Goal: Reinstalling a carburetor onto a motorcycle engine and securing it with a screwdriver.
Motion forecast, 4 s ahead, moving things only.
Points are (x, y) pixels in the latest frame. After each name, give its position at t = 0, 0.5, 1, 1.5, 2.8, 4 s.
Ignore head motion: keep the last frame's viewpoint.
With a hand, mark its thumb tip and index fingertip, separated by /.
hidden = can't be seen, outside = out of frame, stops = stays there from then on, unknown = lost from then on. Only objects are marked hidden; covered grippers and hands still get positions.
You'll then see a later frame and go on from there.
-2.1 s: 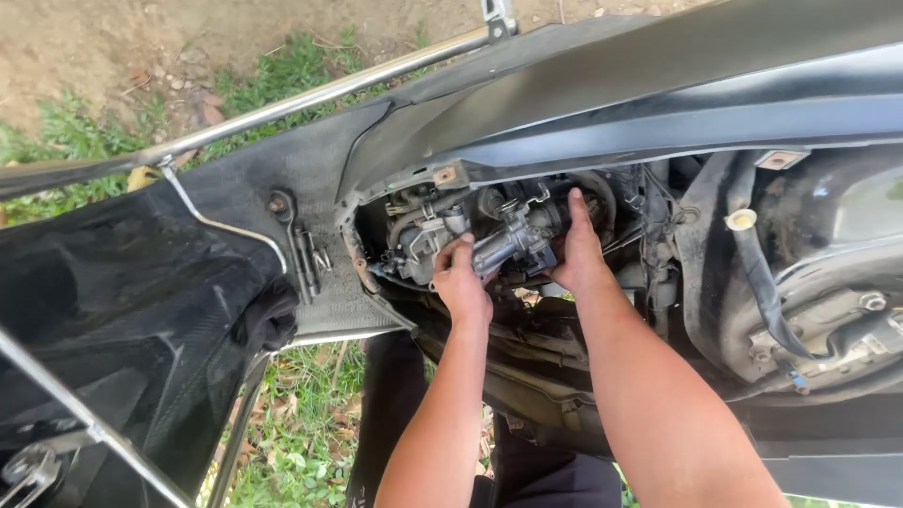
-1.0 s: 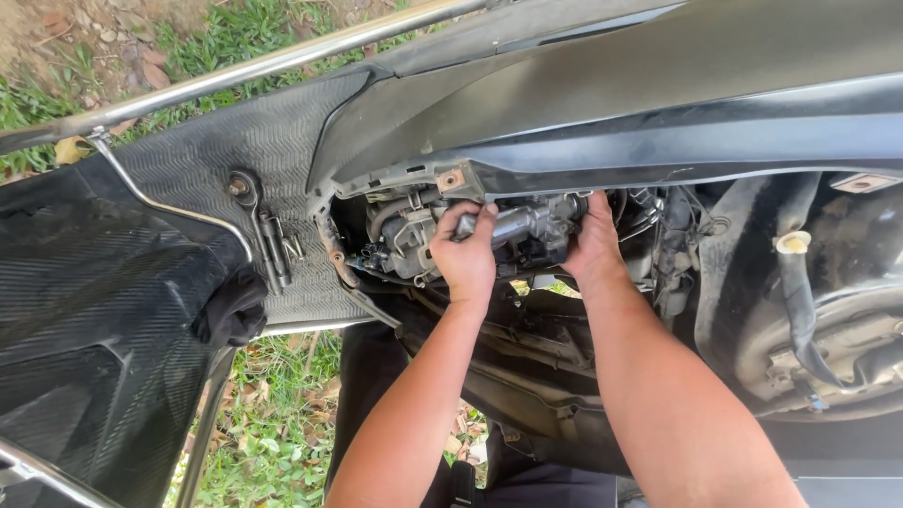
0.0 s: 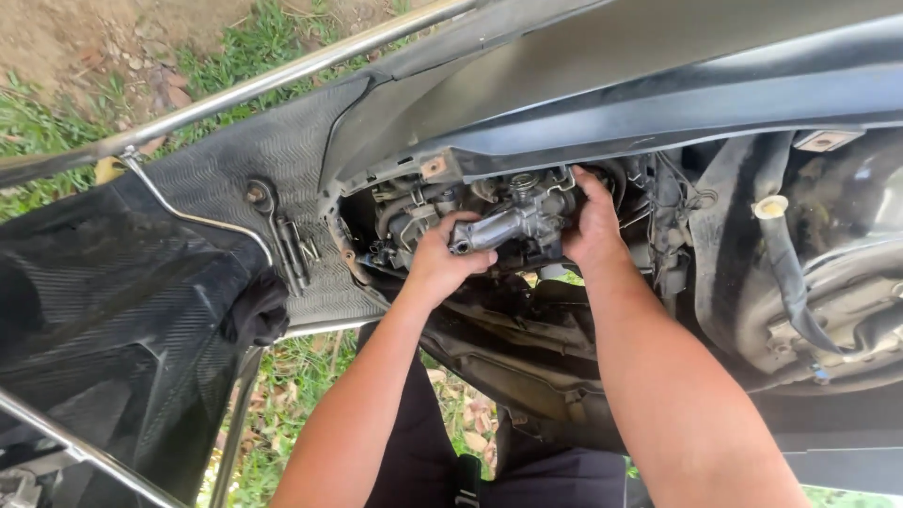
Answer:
black intake spacer gasket: hidden hidden hidden hidden (306, 291) (311, 243)
left hand: (496, 260)/(479, 220) (498, 263)/(467, 239) (509, 248)/(485, 222) (503, 240)/(490, 212) (323, 281)/(314, 276) (501, 266)/(493, 224)
right hand: (572, 170)/(558, 172) (558, 169)/(553, 181) (554, 170)/(542, 184) (565, 173)/(545, 194) (556, 184)/(549, 187) (582, 159)/(542, 176)

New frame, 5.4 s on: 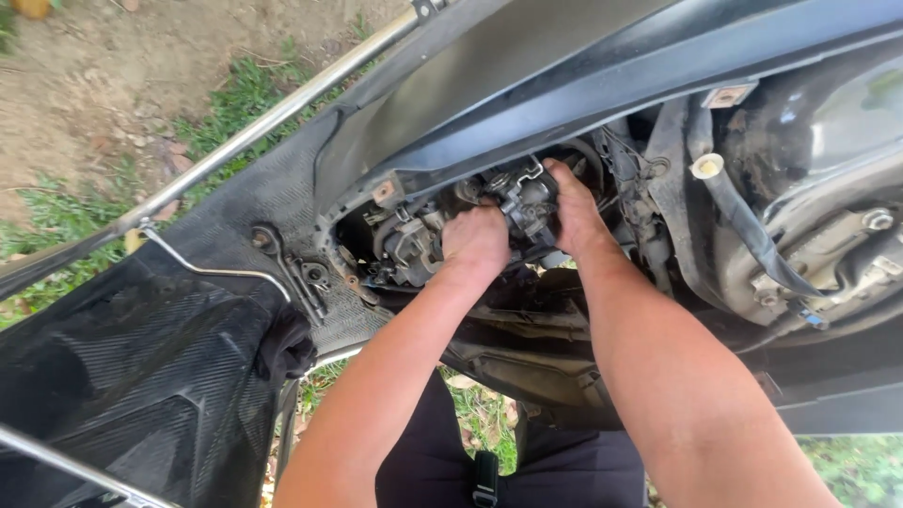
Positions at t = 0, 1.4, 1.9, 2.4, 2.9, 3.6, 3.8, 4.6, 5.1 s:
left hand: (499, 232)/(491, 229) (503, 242)/(493, 242) (504, 264)/(493, 229) (490, 245)/(488, 219) (501, 239)/(489, 214) (502, 228)/(494, 210) (505, 234)/(491, 210) (509, 230)/(496, 218) (532, 242)/(519, 219)
right hand: (541, 158)/(535, 171) (552, 145)/(540, 164) (569, 188)/(554, 160) (573, 172)/(557, 156) (583, 169)/(579, 173) (587, 169)/(581, 147) (602, 161)/(590, 172) (540, 162)/(555, 178) (541, 159)/(554, 174)

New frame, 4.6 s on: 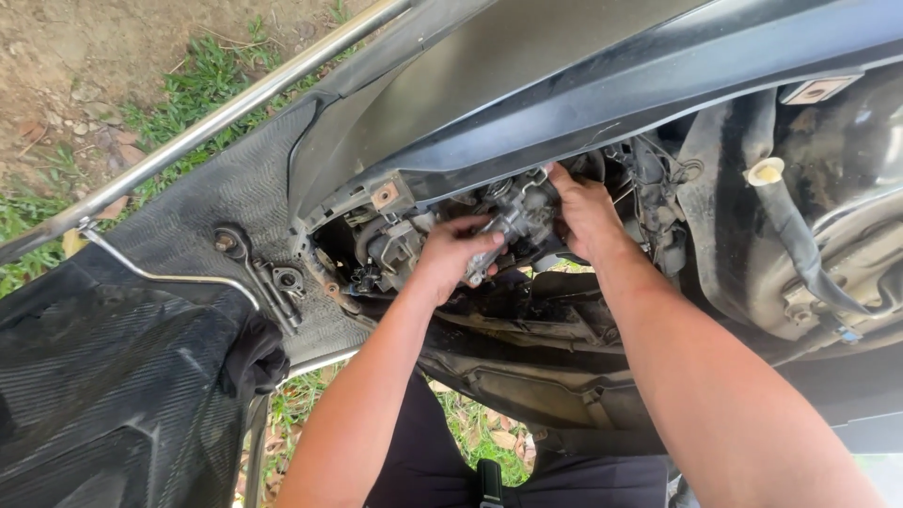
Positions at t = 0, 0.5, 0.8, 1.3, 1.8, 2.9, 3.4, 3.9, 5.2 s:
left hand: (505, 235)/(488, 221) (529, 248)/(513, 222) (494, 226)/(476, 215) (496, 259)/(473, 230) (503, 258)/(485, 235) (512, 260)/(484, 246) (481, 241)/(481, 247) (480, 230)/(482, 240) (422, 242)/(415, 219)
right hand: (537, 162)/(549, 179) (540, 159)/(550, 175) (580, 135)/(550, 171) (547, 152)/(539, 167) (546, 151)/(525, 166) (527, 175)/(522, 176) (541, 177)/(529, 164) (538, 166)/(536, 166) (536, 190)/(530, 188)

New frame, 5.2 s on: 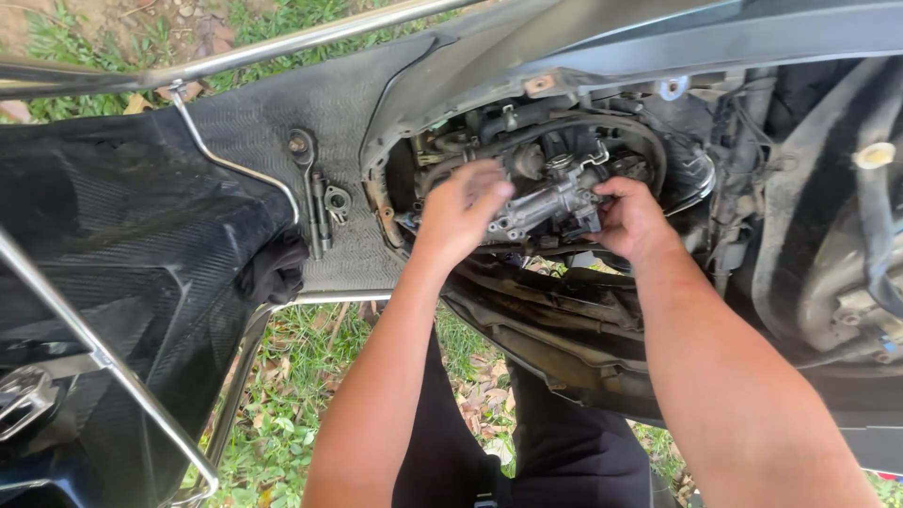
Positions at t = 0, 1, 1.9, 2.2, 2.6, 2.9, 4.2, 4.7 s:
silver carburetor with intake pipe: (560, 200) (547, 197) (539, 200) (542, 203) (538, 201) (537, 202) (569, 190) (551, 198)
black intake spacer gasket: (337, 202) (337, 202) (383, 245) (470, 235) (485, 220) (492, 224) hidden hidden
left hand: (510, 181)/(501, 165) (344, 237)/(338, 231) (395, 245)/(388, 236) (482, 245)/(474, 230) (493, 230)/(491, 214) (508, 240)/(498, 214) (527, 214)/(512, 205) (507, 228)/(495, 217)
right hand: (598, 189)/(589, 189) (565, 183)/(616, 205) (548, 213)/(533, 184) (552, 215)/(538, 185) (550, 215)/(537, 184) (546, 216)/(535, 184) (397, 255)/(388, 242) (341, 213)/(343, 208)

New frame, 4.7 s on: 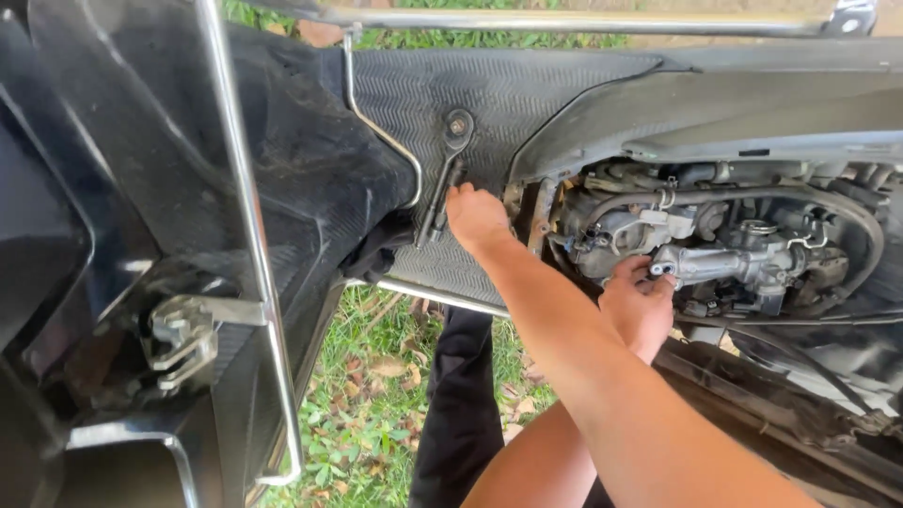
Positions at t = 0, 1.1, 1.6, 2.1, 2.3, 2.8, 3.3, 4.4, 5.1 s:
silver carburetor with intake pipe: (736, 265) (722, 266) (725, 258) (696, 261) (693, 260) (691, 261) (679, 255) stops
small silver bolt: hidden (709, 258) (698, 271) (682, 253) (686, 253) (685, 253) (676, 246) hidden hidden
right hand: (456, 205)/(456, 200) (719, 274)/(712, 259) (706, 276)/(697, 261) (691, 263)/(687, 251) (700, 259)/(687, 251) (693, 259)/(688, 250) (682, 252)/(680, 244) (680, 246)/(685, 238) (683, 254)/(689, 237)

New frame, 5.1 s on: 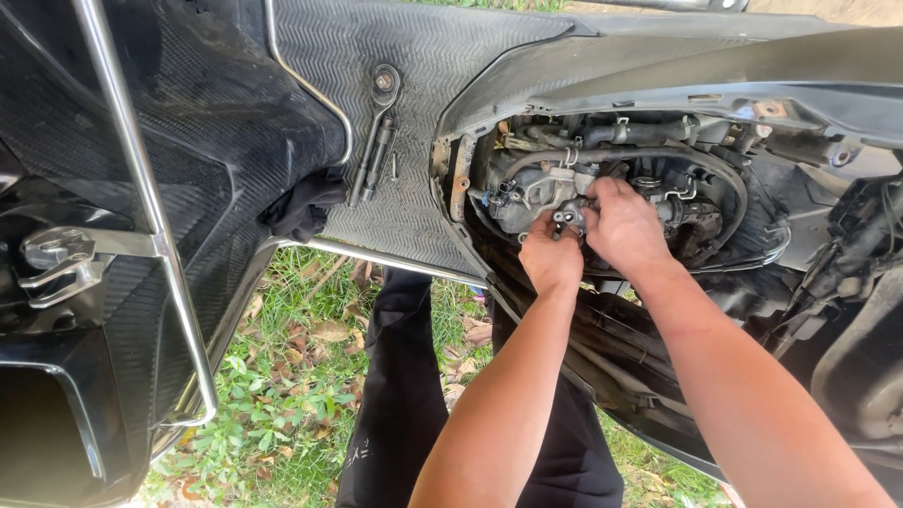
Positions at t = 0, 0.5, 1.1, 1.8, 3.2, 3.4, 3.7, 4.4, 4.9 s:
silver carburetor with intake pipe: (581, 213) (580, 214) (579, 212) (577, 210) (618, 221) (610, 220) (603, 215) (604, 214) (614, 214)
small silver bolt: (394, 167) (394, 167) (394, 167) (394, 167) (475, 200) (613, 235) (602, 261) (591, 247) (583, 238)
left hand: (570, 230)/(553, 214) (571, 227)/(559, 213) (570, 222)/(556, 215) (571, 219)/(559, 213) (544, 240)/(535, 234) (547, 227)/(541, 218) (545, 222)/(538, 211) (543, 225)/(533, 212) (550, 216)/(536, 210)
right hand: (587, 212)/(592, 197) (583, 207)/(588, 198) (582, 205)/(589, 199) (586, 209)/(590, 201) (482, 213)/(476, 198) (620, 246)/(613, 235) (611, 269)/(605, 255) (601, 256)/(592, 245) (590, 250)/(584, 238)

